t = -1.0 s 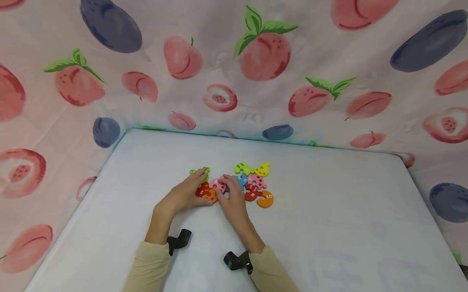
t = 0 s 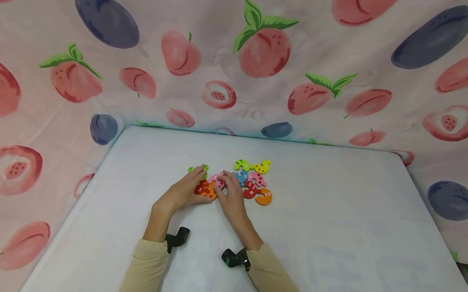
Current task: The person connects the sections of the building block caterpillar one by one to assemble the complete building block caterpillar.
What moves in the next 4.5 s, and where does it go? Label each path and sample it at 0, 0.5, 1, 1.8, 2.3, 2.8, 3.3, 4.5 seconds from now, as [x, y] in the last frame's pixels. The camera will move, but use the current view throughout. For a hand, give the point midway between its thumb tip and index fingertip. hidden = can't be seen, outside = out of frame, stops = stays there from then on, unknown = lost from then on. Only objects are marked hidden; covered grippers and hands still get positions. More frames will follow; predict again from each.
blue caterpillar segment: [241, 177] [241, 177] [241, 177] [238, 177] [237, 179] [246, 184] [248, 187] [247, 192]
pink caterpillar segment with many dots: [257, 178] [257, 178] [257, 178] [257, 178] [257, 178] [268, 181] [270, 180] [266, 181]
orange caterpillar tail numbered 10: [264, 197] [264, 197] [264, 197] [264, 197] [264, 197] [273, 199] [277, 201] [280, 202]
right hand: [216, 182] [217, 182] [217, 183] [232, 178] [233, 180] [241, 179] [245, 177] [240, 168]

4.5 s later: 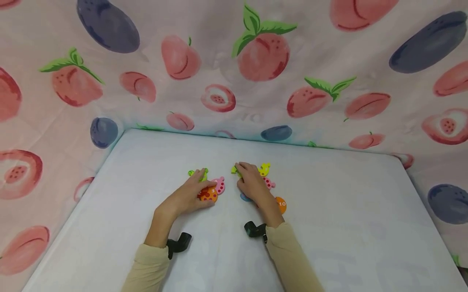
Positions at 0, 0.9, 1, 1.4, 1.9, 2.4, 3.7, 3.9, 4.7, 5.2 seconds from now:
green caterpillar body segment: [238, 170] [227, 176] stops
right hand: [239, 171] [225, 179] [225, 179] [225, 179] [225, 181] [229, 176] [250, 165] [252, 165] [257, 175] [259, 187]

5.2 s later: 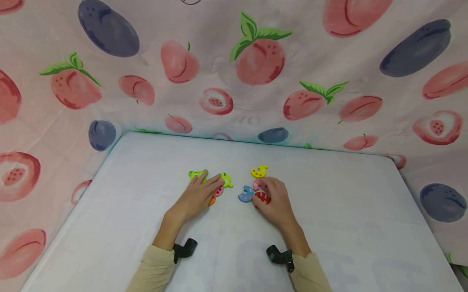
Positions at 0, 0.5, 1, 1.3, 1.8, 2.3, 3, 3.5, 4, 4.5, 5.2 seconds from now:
blue caterpillar segment: [246, 195] [245, 194] [245, 196] [247, 195] [248, 196] [248, 195] [250, 198] [256, 189] [263, 185] [272, 180] [262, 184]
right hand: [257, 188] [247, 199] [248, 200] [249, 199] [249, 197] [252, 196] [249, 201] [255, 190] [261, 183] [271, 178] [262, 182]

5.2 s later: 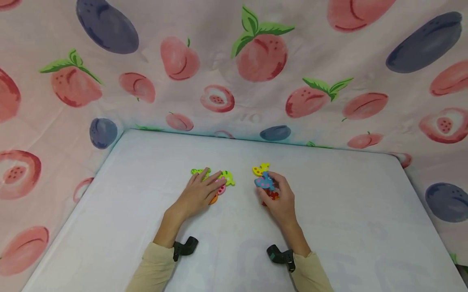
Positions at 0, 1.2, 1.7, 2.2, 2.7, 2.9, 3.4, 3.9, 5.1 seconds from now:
pink caterpillar segment with three dots: [221, 190] hidden [230, 195] [230, 195] [230, 195] [230, 195] [230, 195] hidden [229, 189]
green caterpillar body segment: [227, 177] hidden [236, 182] stops
blue caterpillar segment: [264, 182] [245, 191] stops
green caterpillar head with attached red and orange segments: [201, 177] hidden [210, 180] [210, 180] [210, 180] [210, 180] [210, 180] [210, 180] [210, 183]
right hand: [264, 181] [244, 190] [242, 192] [243, 190] [248, 186] [268, 179] [287, 175] [286, 176] [278, 177]

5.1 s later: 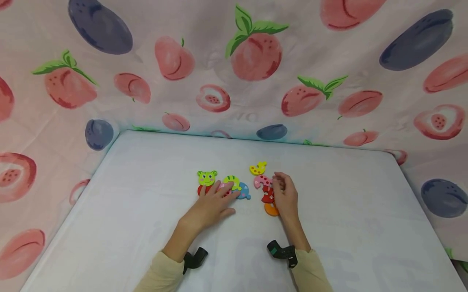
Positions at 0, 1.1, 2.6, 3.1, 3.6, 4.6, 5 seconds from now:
pink caterpillar segment with three dots: [226, 188] [222, 185] [222, 186] [222, 186] [222, 186] [216, 183] [216, 183]
green caterpillar body segment: [232, 182] [229, 177] [229, 178] [229, 178] [229, 178] [222, 177] [221, 177]
blue caterpillar segment: [242, 191] [238, 186] [238, 187] [238, 187] [238, 187] [231, 186] [231, 186]
green caterpillar head with attached red and orange segments: [207, 183] [203, 181] [203, 181] [203, 181] [203, 181] [196, 180] [196, 181]
left hand: [238, 203] [235, 200] [235, 201] [234, 200] [234, 200] [228, 196] unknown
right hand: [275, 175] [273, 177] [263, 179] [259, 174] [259, 171] stops

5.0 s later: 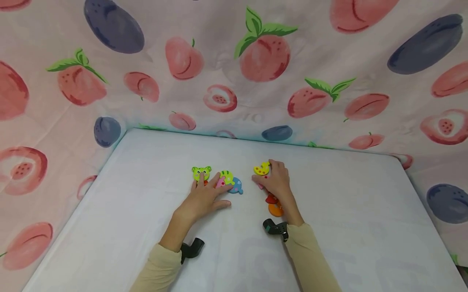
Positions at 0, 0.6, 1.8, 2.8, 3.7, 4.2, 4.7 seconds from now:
yellow caterpillar segment: [262, 170] [248, 175] [242, 192] stops
right hand: [263, 168] [249, 172] [241, 190] [241, 190] [252, 189] [272, 195] [271, 197]

